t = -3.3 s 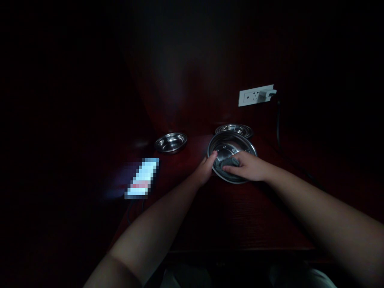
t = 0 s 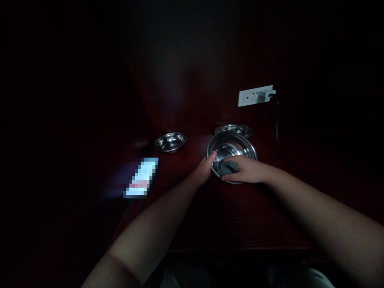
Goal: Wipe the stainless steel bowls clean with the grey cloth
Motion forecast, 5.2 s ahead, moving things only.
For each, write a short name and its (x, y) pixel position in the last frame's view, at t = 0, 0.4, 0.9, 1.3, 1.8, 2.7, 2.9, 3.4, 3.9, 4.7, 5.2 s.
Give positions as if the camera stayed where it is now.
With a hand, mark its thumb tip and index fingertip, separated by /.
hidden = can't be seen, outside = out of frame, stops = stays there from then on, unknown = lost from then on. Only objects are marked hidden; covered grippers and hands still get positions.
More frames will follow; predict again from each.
right hand: (222, 179)/(219, 172) (220, 174)/(221, 173) (221, 172)/(222, 170) (221, 173)/(222, 169) (222, 174)/(222, 167) (224, 174)/(223, 171) (223, 174)/(223, 171) stops

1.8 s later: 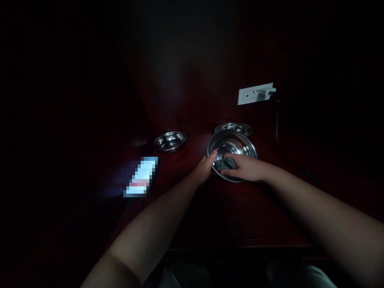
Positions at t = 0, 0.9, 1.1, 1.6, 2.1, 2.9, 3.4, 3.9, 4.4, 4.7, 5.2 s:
right hand: (222, 172)/(222, 166) (223, 173)/(222, 170) (223, 173)/(223, 170) (222, 173)/(221, 171) (222, 172)/(222, 170) (223, 167)/(225, 165) (223, 170)/(224, 169) (223, 171)/(223, 169) (221, 163)/(216, 166) (221, 162)/(215, 162) (224, 170)/(223, 170)

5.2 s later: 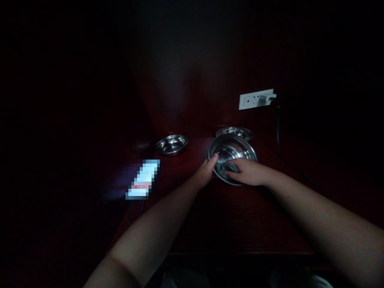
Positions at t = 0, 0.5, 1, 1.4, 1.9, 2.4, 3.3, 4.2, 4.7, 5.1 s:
large stainless steel bowl: (232, 159) (232, 159) (234, 160) (234, 158) (233, 157) (228, 155) (222, 142) (223, 149) (228, 150) (235, 155)
grey cloth: (229, 170) (228, 169) (229, 168) (232, 166) (230, 155) (228, 166) (228, 160) (232, 160) (234, 148) (229, 148)
left hand: (217, 154)/(222, 153) (217, 153)/(223, 154) (222, 158)/(223, 155) (230, 167)/(226, 152) (228, 163)/(226, 153) (222, 156)/(220, 152) (224, 159)/(215, 144) (223, 159)/(219, 152) (224, 162)/(221, 151) (228, 161)/(225, 152)
right hand: (225, 174)/(225, 174) (227, 173)/(225, 173) (225, 173)/(223, 174) (224, 170)/(223, 172) (231, 160)/(228, 162) (229, 173)/(212, 166) (226, 169)/(213, 161) (235, 172)/(221, 166) (236, 162)/(226, 148) (230, 162)/(219, 149)

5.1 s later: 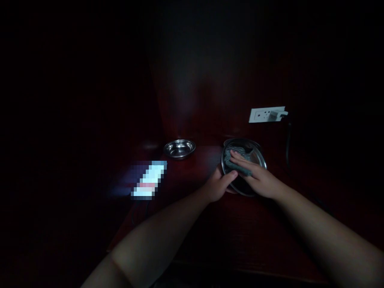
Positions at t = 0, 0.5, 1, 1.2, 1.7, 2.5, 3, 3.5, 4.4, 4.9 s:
large stainless steel bowl: (244, 167) (229, 153) (231, 155) (234, 160) (236, 161) (227, 153) (237, 159) (242, 166) (219, 152) (219, 153)
grey cloth: (238, 159) (236, 173) (242, 158) (244, 155) (230, 171) (231, 169) (240, 154) (232, 162) (245, 153) (268, 141)
left hand: (236, 172)/(233, 162) (227, 166)/(223, 160) (229, 167)/(225, 158) (228, 167)/(226, 157) (227, 169)/(226, 160) (222, 164)/(219, 156) (228, 168)/(226, 157) (229, 169)/(231, 160) (210, 157)/(211, 154) (206, 157)/(209, 155)
right hand: (238, 173)/(227, 159) (239, 183)/(222, 177) (241, 175)/(233, 159) (243, 172)/(237, 152) (232, 182)/(217, 169) (239, 181)/(226, 169) (242, 169)/(236, 154) (232, 177)/(220, 162) (257, 150)/(252, 148) (264, 148)/(262, 136)

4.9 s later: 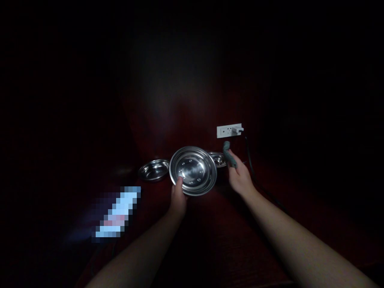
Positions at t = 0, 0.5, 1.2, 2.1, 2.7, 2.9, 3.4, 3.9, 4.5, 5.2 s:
large stainless steel bowl: (193, 170) (193, 171) (200, 173) (202, 180) (202, 178) (203, 179) (204, 182) (212, 198) (206, 184) (204, 184)
grey cloth: (230, 156) (216, 168) (222, 179) (220, 181) (222, 180) (222, 182) (223, 182) (224, 184) stops
left hand: (180, 176)/(184, 174) (181, 176)/(186, 173) (189, 181)/(187, 171) (199, 189)/(184, 167) (197, 189)/(187, 166) (196, 189)/(186, 165) (193, 188)/(189, 167) (196, 194)/(202, 180) (184, 177)/(193, 171) (190, 181)/(190, 168)
right hand: (227, 162)/(225, 151) (215, 169)/(217, 156) (220, 165)/(217, 171) (218, 167)/(216, 170) (219, 167)/(217, 172) (219, 168)/(217, 174) (218, 169)/(218, 175) (216, 176)/(216, 181) (218, 170)/(217, 177) (218, 170)/(216, 177)

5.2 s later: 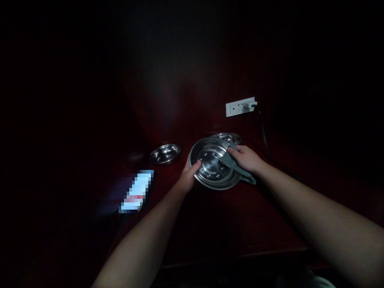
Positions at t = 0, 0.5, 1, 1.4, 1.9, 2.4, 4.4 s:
large stainless steel bowl: (214, 163) (215, 166) (217, 168) (218, 170) (215, 159) (212, 159) (222, 176)
left hand: (200, 160)/(198, 149) (198, 159)/(200, 151) (199, 159)/(203, 153) (199, 159)/(203, 153) (199, 159)/(195, 147) (199, 162)/(195, 150) (199, 156)/(211, 159)
right hand: (228, 149)/(227, 156) (227, 150)/(226, 158) (226, 151)/(225, 158) (226, 152)/(225, 159) (230, 146)/(229, 153) (228, 147)/(229, 154) (224, 156)/(225, 161)

